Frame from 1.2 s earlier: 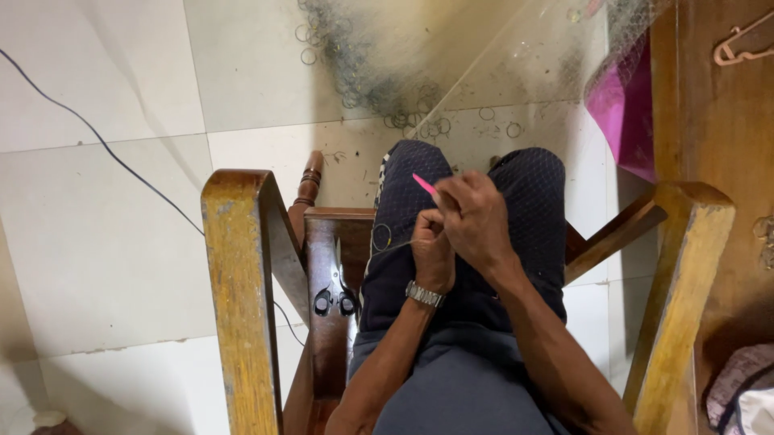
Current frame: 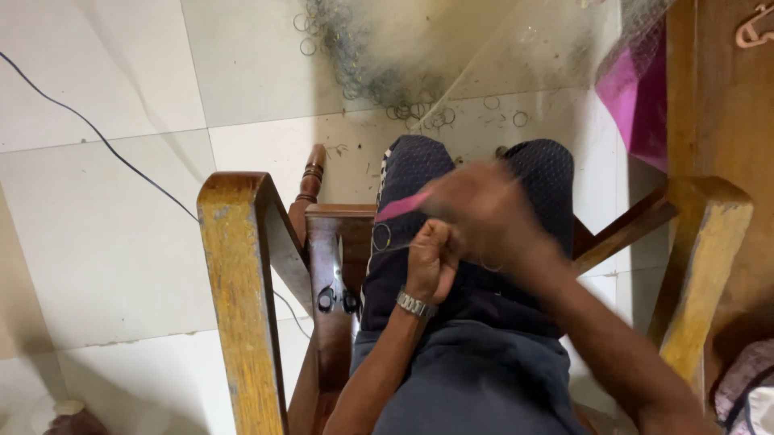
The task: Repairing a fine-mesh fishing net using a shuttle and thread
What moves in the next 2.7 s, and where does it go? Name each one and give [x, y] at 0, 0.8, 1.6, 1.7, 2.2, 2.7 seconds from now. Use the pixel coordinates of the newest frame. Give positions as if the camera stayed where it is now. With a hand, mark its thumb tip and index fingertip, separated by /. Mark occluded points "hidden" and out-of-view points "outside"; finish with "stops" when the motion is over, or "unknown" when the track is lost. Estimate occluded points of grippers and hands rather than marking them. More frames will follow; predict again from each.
pink netting shuttle: [417, 201] [449, 236] [368, 397] [393, 385] [503, 236] [494, 235]
right hand: [433, 236]/[422, 221] [448, 243]/[450, 236] [391, 380]/[376, 394] [428, 371]/[405, 377] [511, 243]/[511, 240] [504, 241]/[501, 237]

